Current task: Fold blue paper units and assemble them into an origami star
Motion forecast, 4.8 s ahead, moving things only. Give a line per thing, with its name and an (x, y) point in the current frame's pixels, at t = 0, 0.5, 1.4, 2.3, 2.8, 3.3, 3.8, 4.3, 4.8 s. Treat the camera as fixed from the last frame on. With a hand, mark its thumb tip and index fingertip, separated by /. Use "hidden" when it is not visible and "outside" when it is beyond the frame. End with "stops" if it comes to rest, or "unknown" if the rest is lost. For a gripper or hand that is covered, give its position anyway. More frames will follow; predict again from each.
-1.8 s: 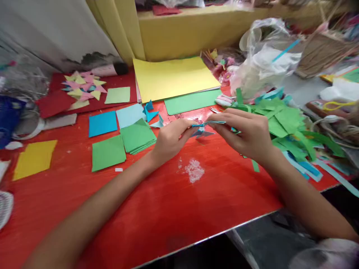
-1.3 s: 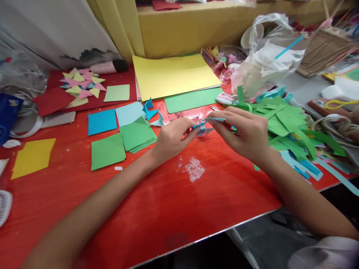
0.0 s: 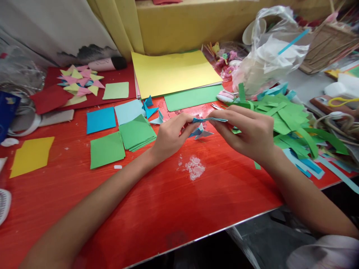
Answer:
partly assembled blue origami star: (199, 129) (199, 129) (199, 128) (189, 139) (188, 138) (189, 137) (198, 130) stops
light blue folded paper unit: (218, 120) (217, 121) (215, 131) (213, 116) (216, 118) (217, 119) (217, 127) (214, 130) (217, 127)
left hand: (199, 124)/(195, 126) (199, 125)/(197, 126) (198, 126)/(199, 125) (198, 122)/(191, 130) (199, 121)/(197, 130) (199, 119)/(196, 128) (199, 125)/(202, 123) stops
right hand: (217, 122)/(208, 122) (218, 123)/(207, 123) (218, 127)/(202, 127) (204, 121)/(214, 134) (203, 122)/(211, 138) (204, 123)/(207, 136) (207, 129)/(202, 129) (207, 130)/(202, 127) (208, 128)/(205, 125)

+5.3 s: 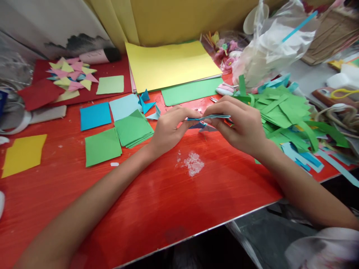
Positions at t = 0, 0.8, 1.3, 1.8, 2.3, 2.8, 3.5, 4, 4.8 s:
light blue folded paper unit: (218, 117) (215, 124) (215, 118) (216, 119) (216, 116) (218, 118) (217, 118) (216, 120) (219, 117)

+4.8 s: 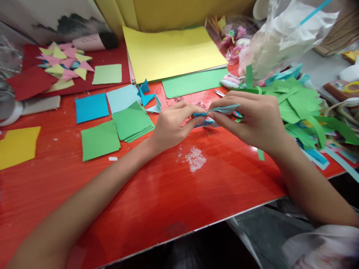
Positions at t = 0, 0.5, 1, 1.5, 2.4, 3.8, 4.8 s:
light blue folded paper unit: (225, 109) (226, 109) (227, 108) (224, 112) (222, 115) (222, 121) (222, 121)
right hand: (214, 114)/(209, 115) (211, 116)/(209, 118) (214, 113)/(211, 116) (215, 114)/(210, 115) (210, 121)/(207, 117) (218, 118)/(207, 117) (219, 118)/(211, 118)

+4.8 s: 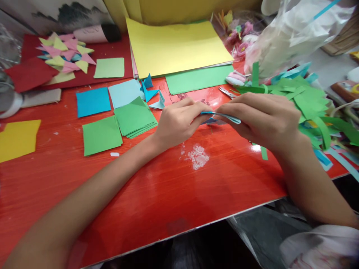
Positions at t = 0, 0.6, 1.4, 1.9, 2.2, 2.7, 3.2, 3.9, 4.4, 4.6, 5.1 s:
partly assembled blue origami star: (208, 117) (209, 117) (209, 116) (211, 114) (211, 112) (201, 122) (199, 126) (195, 128) (193, 125) (191, 122) (190, 123)
light blue folded paper unit: (229, 118) (229, 113) (231, 118) (229, 121) (225, 122) (230, 108) (228, 103) (221, 106) (216, 101) (214, 101) (205, 105)
left hand: (209, 115)/(213, 114) (209, 115)/(214, 112) (209, 114)/(214, 110) (209, 117)/(212, 110) (207, 115)/(211, 110) (213, 110)/(209, 109) (212, 106)/(206, 113) (209, 105)/(204, 112) (203, 99)/(203, 102) (201, 98)/(201, 99) (200, 94)/(201, 98)
right hand: (225, 116)/(218, 115) (223, 114)/(213, 111) (223, 115)/(220, 115) (235, 111)/(225, 120) (235, 110)/(224, 122) (219, 111)/(224, 120) (213, 108)/(224, 124) (216, 100)/(224, 122) (205, 99)/(214, 119) (204, 98)/(214, 118) (205, 94)/(206, 125)

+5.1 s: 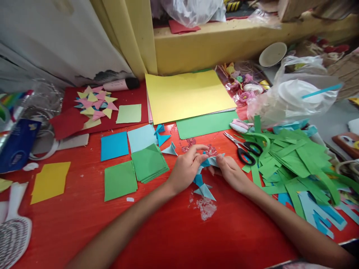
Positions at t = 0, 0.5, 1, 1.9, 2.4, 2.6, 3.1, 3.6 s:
partly assembled blue origami star: (200, 176) (201, 176) (200, 168) (201, 173) (205, 175) (205, 171) (205, 173) (208, 178)
light blue folded paper unit: (213, 161) (214, 160) (212, 158) (211, 164) (214, 165) (214, 161) (217, 166) (222, 165)
left hand: (209, 154)/(210, 151) (210, 154)/(211, 152) (208, 155)/(203, 141) (204, 161)/(208, 160) (207, 162)/(209, 159) (206, 160)/(206, 156) (210, 162)/(208, 155) (221, 168)/(203, 169)
right hand: (213, 154)/(215, 177) (215, 153)/(216, 173) (234, 149)/(218, 163) (215, 160)/(221, 170) (214, 166)/(218, 166) (215, 158)/(221, 163) (212, 169)/(220, 172) (218, 167)/(219, 172)

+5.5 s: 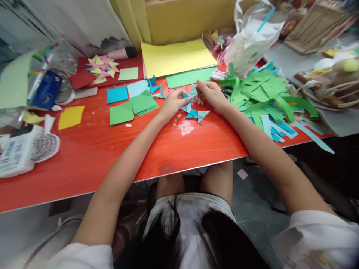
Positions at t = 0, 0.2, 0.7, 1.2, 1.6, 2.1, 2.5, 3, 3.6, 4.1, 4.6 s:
partly assembled blue origami star: hidden (191, 109) (191, 108) (191, 108) (190, 107) (188, 101) (183, 103) (186, 99) (188, 79) (187, 81) (186, 82)
light blue folded paper unit: (193, 92) (192, 92) (189, 92) (189, 94) (190, 91) (184, 86) (184, 86) (184, 84) hidden hidden hidden
bright blue folded paper unit: (153, 81) (153, 81) (153, 81) (153, 81) (156, 64) (194, 83) (191, 80) (195, 79) (200, 75) (197, 78) (198, 78)
right hand: (196, 79)/(195, 93) (205, 69)/(201, 79) (158, 83)/(149, 73) (155, 82)/(156, 84) (157, 66)/(161, 68) (195, 77)/(192, 75) (193, 82)/(192, 76) (197, 79)/(193, 77) (195, 77)/(193, 76) (194, 80)/(189, 80) (196, 79)/(189, 80)

